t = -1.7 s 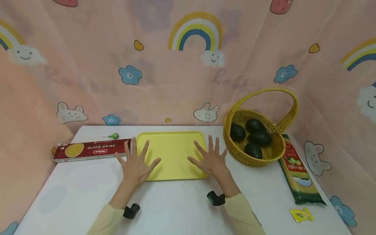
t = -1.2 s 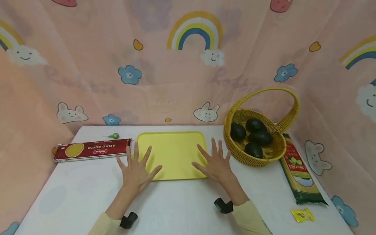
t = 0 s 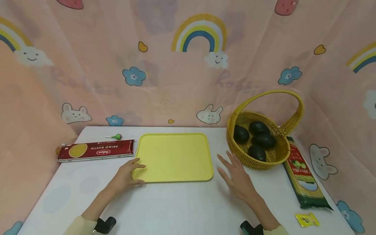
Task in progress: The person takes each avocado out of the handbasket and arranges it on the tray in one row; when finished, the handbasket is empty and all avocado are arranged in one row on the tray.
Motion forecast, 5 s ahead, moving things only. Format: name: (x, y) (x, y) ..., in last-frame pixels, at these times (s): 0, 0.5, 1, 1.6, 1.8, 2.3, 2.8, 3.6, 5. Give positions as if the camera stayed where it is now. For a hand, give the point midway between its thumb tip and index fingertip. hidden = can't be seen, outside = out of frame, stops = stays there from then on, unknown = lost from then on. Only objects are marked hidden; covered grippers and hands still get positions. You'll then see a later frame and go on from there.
right hand: (222, 161) (244, 152) (262, 138) (257, 131) (253, 131) (249, 129) (242, 130) (246, 127) (250, 129)

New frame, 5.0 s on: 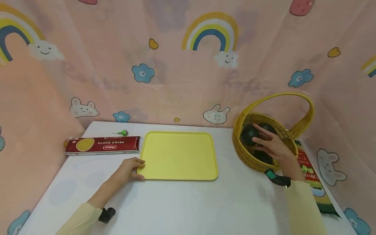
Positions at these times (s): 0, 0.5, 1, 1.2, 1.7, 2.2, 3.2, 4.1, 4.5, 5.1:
dark green avocado: (249, 135) (249, 139) (239, 142) (235, 142) (222, 140) (207, 138) (181, 138) (164, 139) (157, 138) (150, 135)
right hand: (257, 131) (256, 135) (247, 138) (242, 138) (229, 136) (214, 134) (189, 134) (171, 136) (163, 134) (158, 131)

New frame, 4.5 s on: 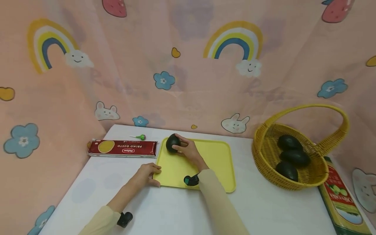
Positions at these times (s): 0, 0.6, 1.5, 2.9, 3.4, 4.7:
right hand: (179, 140) (175, 137) (177, 138) (187, 137) (198, 141) (259, 157)

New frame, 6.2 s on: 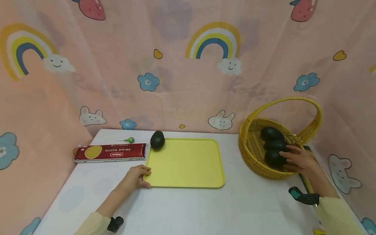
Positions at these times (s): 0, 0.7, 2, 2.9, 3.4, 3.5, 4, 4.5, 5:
dark green avocado: (275, 158) (259, 151) (254, 148) (256, 146) (260, 145) (260, 145) (259, 147) (247, 149) (231, 149)
right hand: (288, 148) (264, 143) (261, 144) (264, 148) (269, 141) (268, 140) (268, 142) (255, 145) (237, 145)

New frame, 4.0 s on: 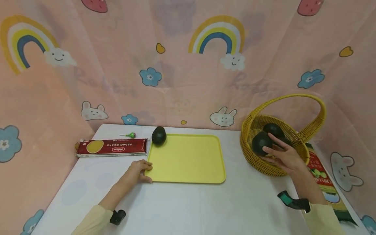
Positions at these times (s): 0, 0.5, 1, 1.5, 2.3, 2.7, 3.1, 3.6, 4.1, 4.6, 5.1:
dark green avocado: (261, 144) (248, 146) (232, 146) (219, 145) (208, 144) (200, 140) (192, 138) (179, 137) (174, 136) stops
right hand: (270, 139) (257, 142) (239, 142) (227, 142) (216, 141) (208, 138) (200, 135) (186, 134) (182, 133) (182, 133) (186, 133)

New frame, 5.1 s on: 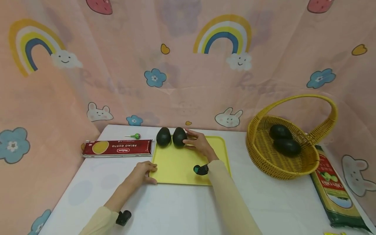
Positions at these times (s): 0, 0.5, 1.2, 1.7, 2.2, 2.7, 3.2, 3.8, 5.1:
dark green avocado: (287, 147) (287, 147) (287, 147) (287, 147) (287, 147) (286, 147) (273, 151) (268, 150) (268, 148)
right hand: (190, 134) (197, 134) (208, 135) (229, 145) (281, 143) (299, 139) (282, 144) (277, 143) (276, 141)

